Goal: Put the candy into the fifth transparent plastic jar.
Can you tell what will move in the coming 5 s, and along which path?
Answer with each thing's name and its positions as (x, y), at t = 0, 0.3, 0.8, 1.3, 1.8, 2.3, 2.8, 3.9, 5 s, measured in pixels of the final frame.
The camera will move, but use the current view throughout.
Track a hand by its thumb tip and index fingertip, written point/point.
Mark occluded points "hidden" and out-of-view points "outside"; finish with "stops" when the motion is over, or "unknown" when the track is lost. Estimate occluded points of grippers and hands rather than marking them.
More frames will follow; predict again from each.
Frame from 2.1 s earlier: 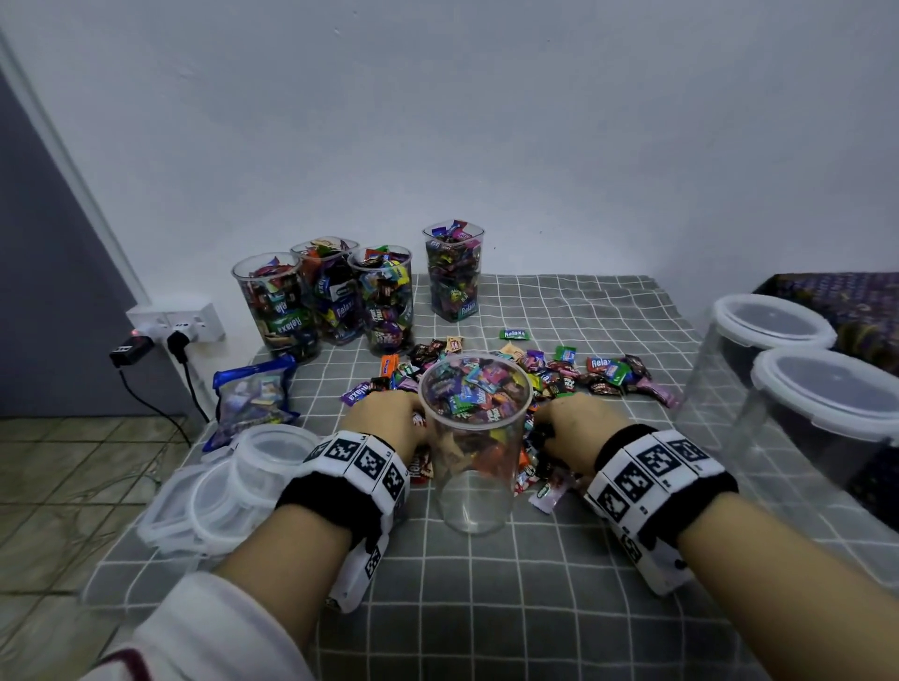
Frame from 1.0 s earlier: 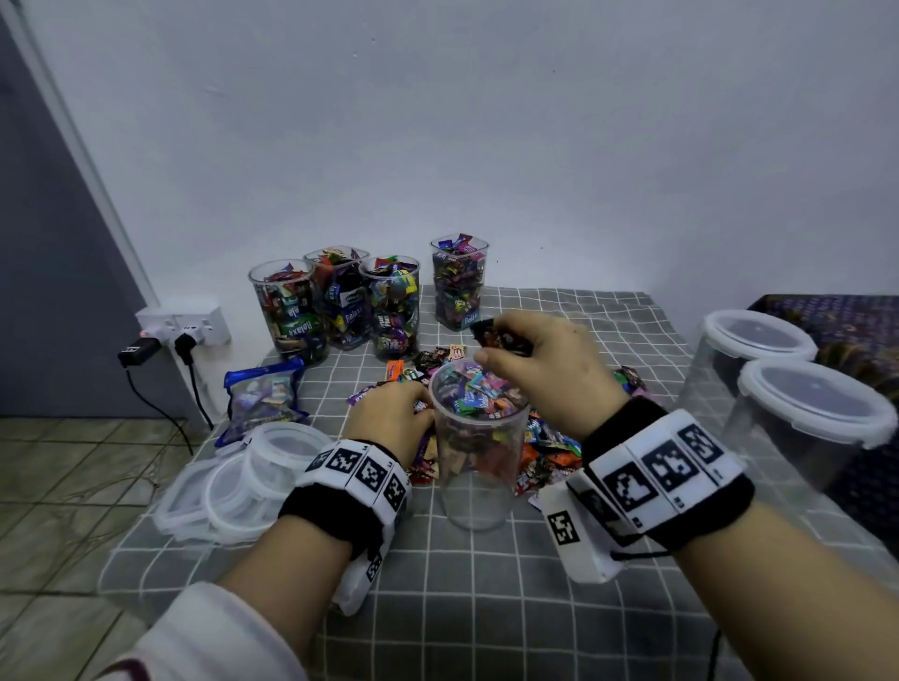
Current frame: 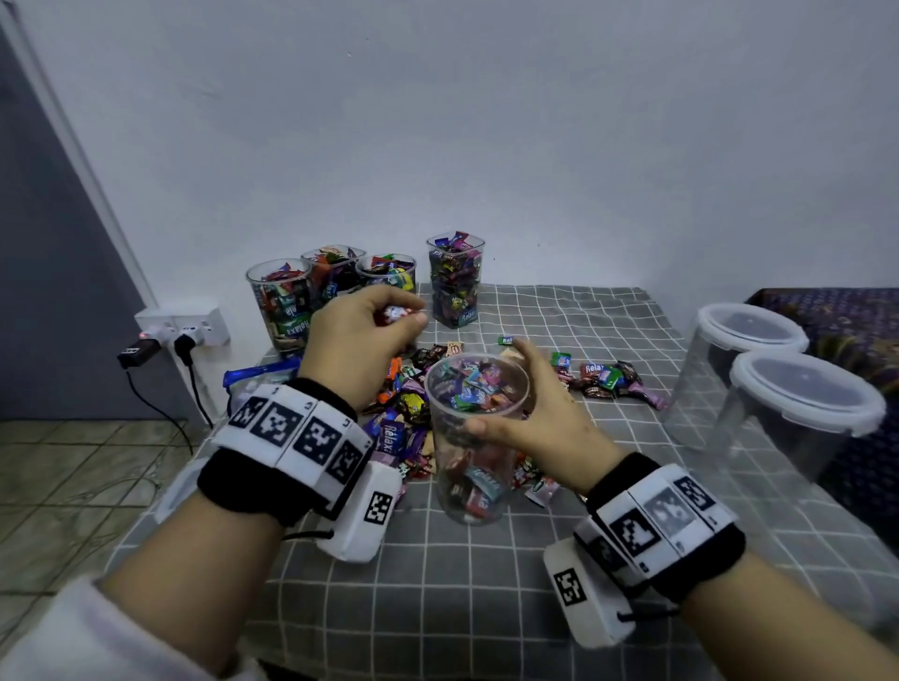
handful of red and white candies: (396, 315) (472, 347) hidden hidden hidden hidden hidden hidden hidden
left hand: (425, 313)/(427, 305) (500, 355)/(503, 333) (528, 368)/(534, 344) (427, 344)/(447, 329) (403, 497)/(397, 500) (419, 449)/(416, 448) (422, 415)/(417, 420) (435, 404)/(437, 409) (441, 370)/(439, 374)
right hand: (460, 430)/(502, 337) (463, 440)/(492, 368) (458, 445)/(491, 366) (500, 482)/(497, 381) (586, 498)/(582, 498) (545, 443)/(542, 444) (530, 430)/(528, 433) (509, 409)/(505, 406) (529, 333)/(510, 325)

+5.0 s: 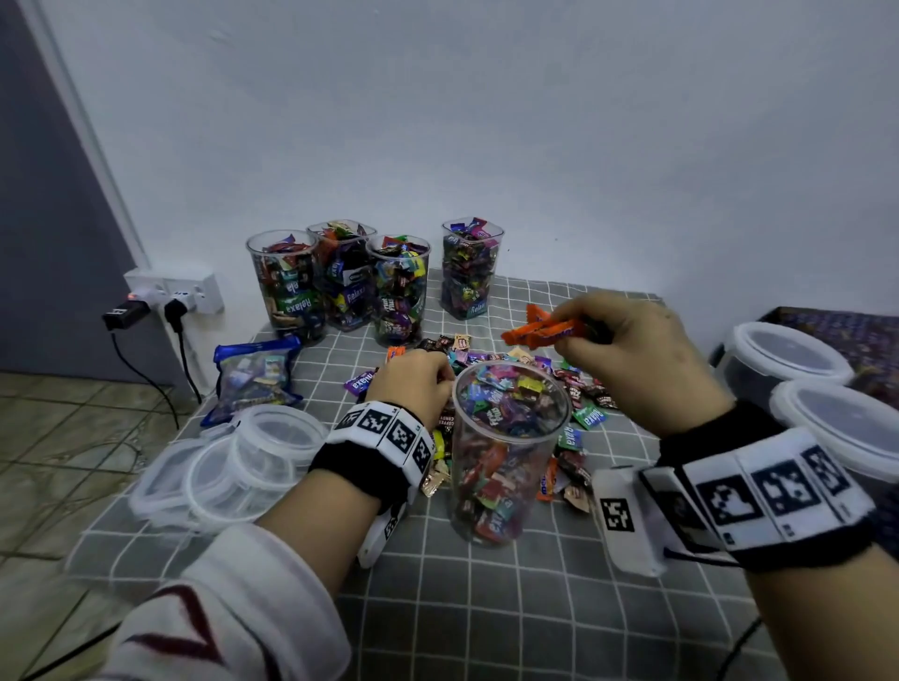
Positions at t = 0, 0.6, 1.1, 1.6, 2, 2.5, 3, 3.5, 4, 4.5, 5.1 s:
handful of orange candies: (545, 330) (483, 483) stops
handful of dark brown candies: hidden hidden hidden (467, 314) (511, 375) hidden hidden hidden hidden hidden hidden
left hand: (452, 368)/(448, 371) (454, 371)/(448, 375) (457, 363)/(453, 366) (481, 301)/(487, 295) (542, 374)/(551, 366) (541, 349)/(562, 317) (468, 381)/(457, 341) (487, 433)/(484, 376) (474, 421)/(487, 399) (500, 400)/(468, 396) (475, 371)/(462, 385)
right hand: (559, 340)/(540, 329) (523, 395)/(494, 347) (496, 457)/(530, 348) (509, 461)/(528, 365) (493, 456)/(524, 366) (494, 460)/(525, 367) (526, 440)/(521, 375) (493, 452)/(499, 373) (501, 422)/(497, 415) (508, 405)/(504, 410) (538, 388)/(526, 387)

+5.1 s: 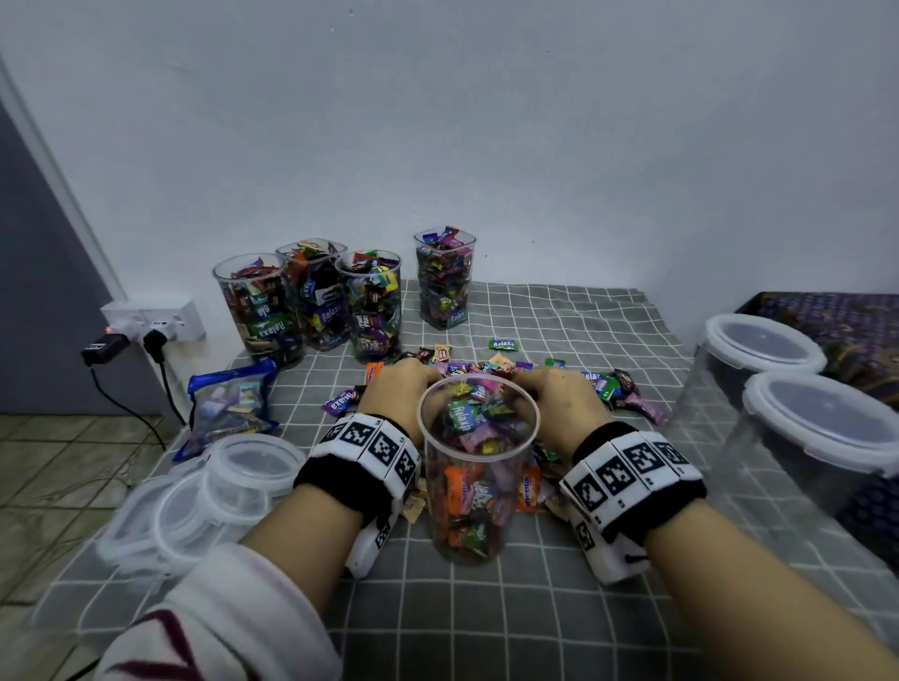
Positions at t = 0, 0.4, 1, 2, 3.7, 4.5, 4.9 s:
pile of assorted wrapped candies: (479, 404) (479, 404) (479, 404) (479, 404) (471, 410) (470, 412) (475, 423)
handful of pastel candies: (525, 371) (525, 341) (501, 405) hidden hidden hidden hidden
handful of blue and purple candies: hidden (405, 371) (425, 341) (474, 432) hidden hidden hidden
handful of candies with red wrapper: hidden hidden hidden hidden hidden (510, 385) (522, 370)
handful of purple Fruit Plus and tan candies: hidden hidden hidden hidden hidden (445, 372) (446, 348)
left hand: (450, 383)/(439, 398) (428, 362)/(427, 371) (458, 334)/(460, 338) (514, 361)/(511, 362) (466, 361)/(450, 354) (437, 376)/(437, 366) (446, 359)/(439, 359)
right hand: (515, 396)/(503, 396) (548, 347)/(533, 344) (496, 405)/(468, 398) (484, 500)/(483, 387) (500, 359)/(500, 356) (508, 397)/(502, 390) (521, 375)/(511, 371)

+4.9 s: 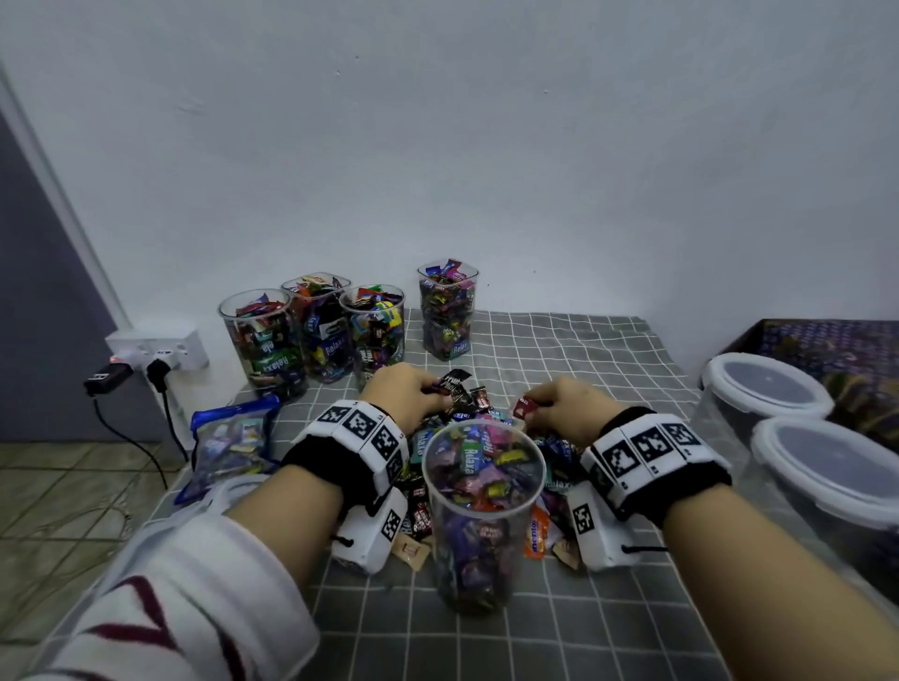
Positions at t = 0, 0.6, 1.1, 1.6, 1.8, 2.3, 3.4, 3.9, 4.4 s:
handful of candies with red wrapper: (527, 409) (526, 368) (493, 436) hidden hidden hidden hidden hidden hidden
handful of purple Fruit Plus and tan candies: (449, 386) (442, 363) (435, 350) (445, 339) (476, 367) (487, 434) (470, 533) stops
left hand: (450, 397)/(443, 396) (450, 375)/(453, 384) (444, 360)/(450, 368) (453, 350)/(464, 353) (487, 384)/(499, 383) (493, 418)/(515, 408) (398, 416)/(363, 406) (418, 415)/(379, 419) (431, 415)/(401, 427)
right hand: (526, 414)/(515, 408) (521, 380)/(504, 357) (494, 451)/(447, 396) (470, 520)/(511, 376) (475, 534)/(488, 403) (473, 535)/(492, 411) (581, 434)/(598, 422) (554, 429)/(553, 413) (552, 441)/(539, 425)

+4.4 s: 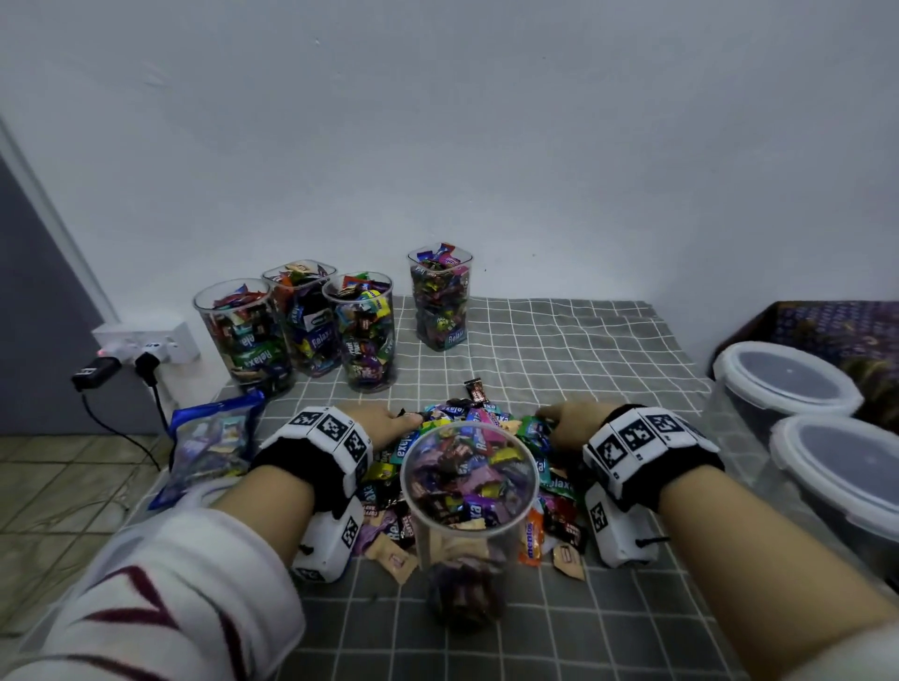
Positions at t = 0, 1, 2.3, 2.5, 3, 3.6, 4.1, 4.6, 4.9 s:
pile of assorted wrapped candies: (471, 466) (474, 470) (457, 509) (457, 509) (457, 509) (457, 509) (457, 509) (457, 509) (465, 493)
handful of green and pink candies: hidden (550, 438) (473, 425) (456, 563) stops
handful of teal and orange candies: hidden (413, 414) (415, 399) (418, 399) (411, 378) (483, 414) (467, 497) (470, 522) (470, 522)
left hand: (421, 411)/(392, 423) (405, 432)/(411, 427) (411, 410)/(416, 404) (412, 409)/(418, 401) (408, 390)/(414, 383) (466, 447)/(493, 437) (482, 455)/(515, 415) (390, 406)/(410, 380) (412, 463)/(391, 436)
right hand: (550, 436)/(537, 419) (549, 454)/(541, 448) (463, 436)/(450, 410) (449, 480)/(474, 378) (463, 550)/(484, 419) (462, 544)/(474, 432) (460, 549)/(483, 434) (489, 589)/(466, 464) (542, 513)/(540, 426)

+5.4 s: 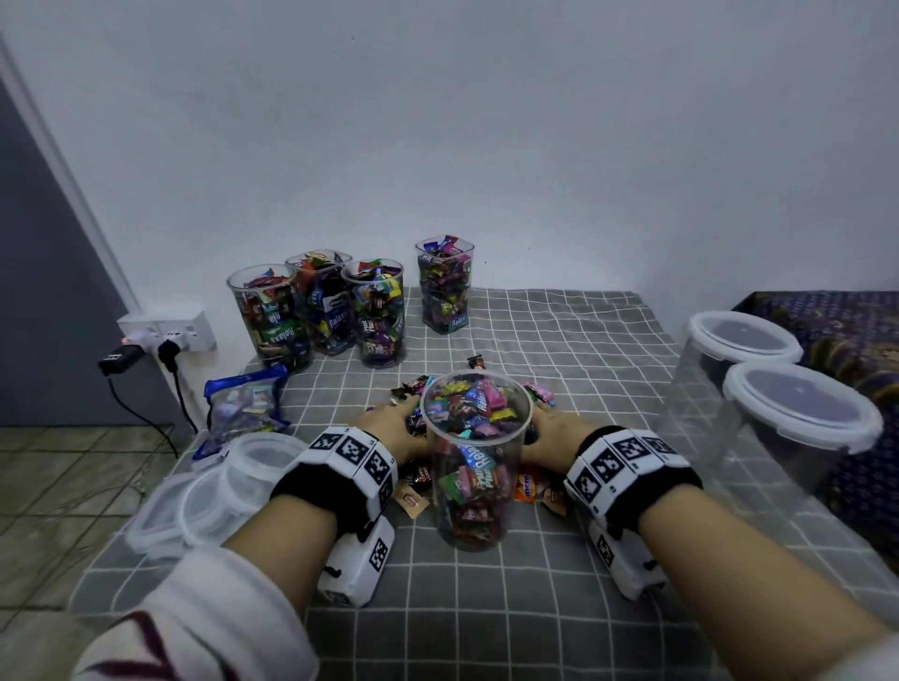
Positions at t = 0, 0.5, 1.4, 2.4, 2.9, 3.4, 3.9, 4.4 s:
handful of dark blue and mauve candies: hidden hidden (543, 396) (493, 350) (452, 481) stops
handful of purple, blue and green candies: hidden hidden (421, 387) (420, 388) (421, 387) (420, 388) (421, 331) (480, 353)
left hand: (473, 441)/(437, 413) (410, 423)/(412, 426) (421, 398)/(426, 398) (415, 391)/(418, 389) (414, 390)/(415, 394) (414, 388)/(416, 390) (415, 332)/(417, 330) (467, 353)/(475, 345)
right hand: (493, 451)/(510, 395) (513, 442)/(514, 425) (520, 400)/(527, 393) (483, 344)/(487, 335) (465, 364)/(459, 351) (462, 462)/(482, 364) (461, 455)/(485, 365) (462, 450)/(485, 368)

